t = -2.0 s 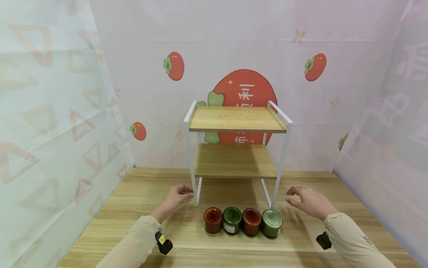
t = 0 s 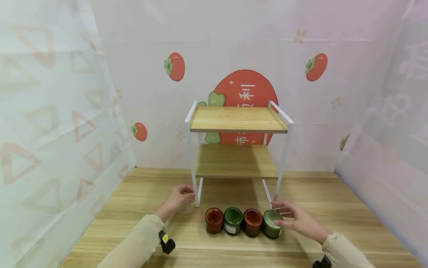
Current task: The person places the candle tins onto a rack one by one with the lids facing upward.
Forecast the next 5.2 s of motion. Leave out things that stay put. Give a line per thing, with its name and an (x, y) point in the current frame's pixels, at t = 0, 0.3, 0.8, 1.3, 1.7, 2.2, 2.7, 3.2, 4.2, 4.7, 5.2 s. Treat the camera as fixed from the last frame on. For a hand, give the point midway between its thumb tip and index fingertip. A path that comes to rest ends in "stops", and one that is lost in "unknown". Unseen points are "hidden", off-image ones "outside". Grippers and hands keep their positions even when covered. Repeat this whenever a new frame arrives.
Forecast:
green glass candle jar with black lid: (272, 224) (272, 224) (272, 224) (273, 224) (272, 224) (272, 224) (276, 222) (278, 199) (272, 201) (272, 199) (270, 189)
right hand: (274, 215) (273, 218) (273, 221) (273, 223) (273, 224) (272, 225) (276, 223) (279, 200) (271, 199) (272, 196) (271, 185)

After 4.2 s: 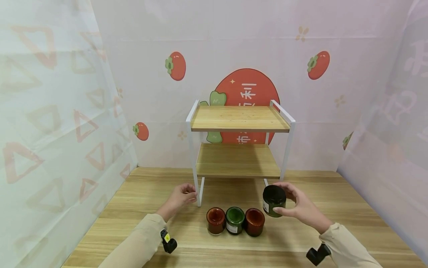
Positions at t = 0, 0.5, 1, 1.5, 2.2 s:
green glass candle jar with black lid: (274, 201) (274, 199) (272, 188) (258, 155) (228, 106)
right hand: (273, 199) (274, 196) (273, 185) (259, 151) (229, 101)

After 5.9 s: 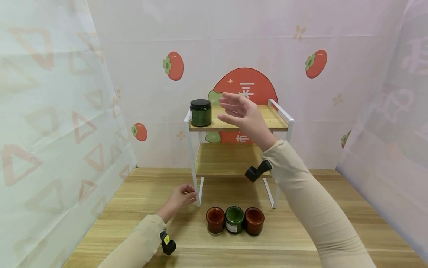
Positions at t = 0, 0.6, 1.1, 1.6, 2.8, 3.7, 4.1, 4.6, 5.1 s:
amber glass candle jar with black lid: (254, 221) (254, 221) (254, 221) (254, 221) (254, 221) (254, 221) (254, 221) (255, 222) (259, 203)
right hand: (221, 105) (238, 142) (247, 169) (248, 194) (254, 218) (253, 222) (254, 223) (255, 223) (260, 204)

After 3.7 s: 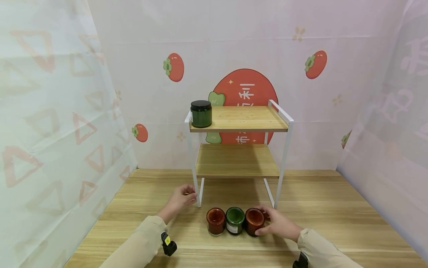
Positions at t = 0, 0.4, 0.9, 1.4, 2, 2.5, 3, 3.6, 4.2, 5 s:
amber glass candle jar with black lid: (254, 222) (254, 222) (256, 222) (259, 204) (257, 191) (256, 194) (255, 196) (254, 191) (254, 175) (245, 130)
right hand: (254, 222) (254, 224) (255, 224) (260, 204) (256, 190) (254, 191) (254, 193) (255, 188) (255, 172) (246, 125)

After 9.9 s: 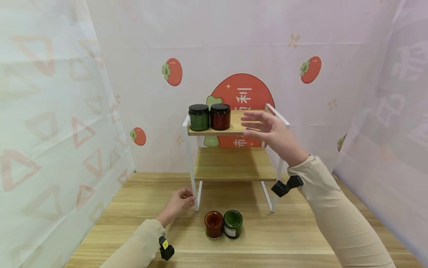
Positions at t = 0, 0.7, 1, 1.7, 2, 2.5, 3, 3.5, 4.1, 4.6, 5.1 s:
green glass candle jar with black lid: (233, 224) (233, 224) (233, 224) (233, 224) (233, 224) (233, 224) (233, 224) (232, 224) (233, 224) (233, 224) (239, 210)
right hand: (243, 123) (239, 171) (240, 186) (236, 210) (236, 217) (235, 222) (234, 225) (234, 226) (233, 226) (233, 227) (240, 211)

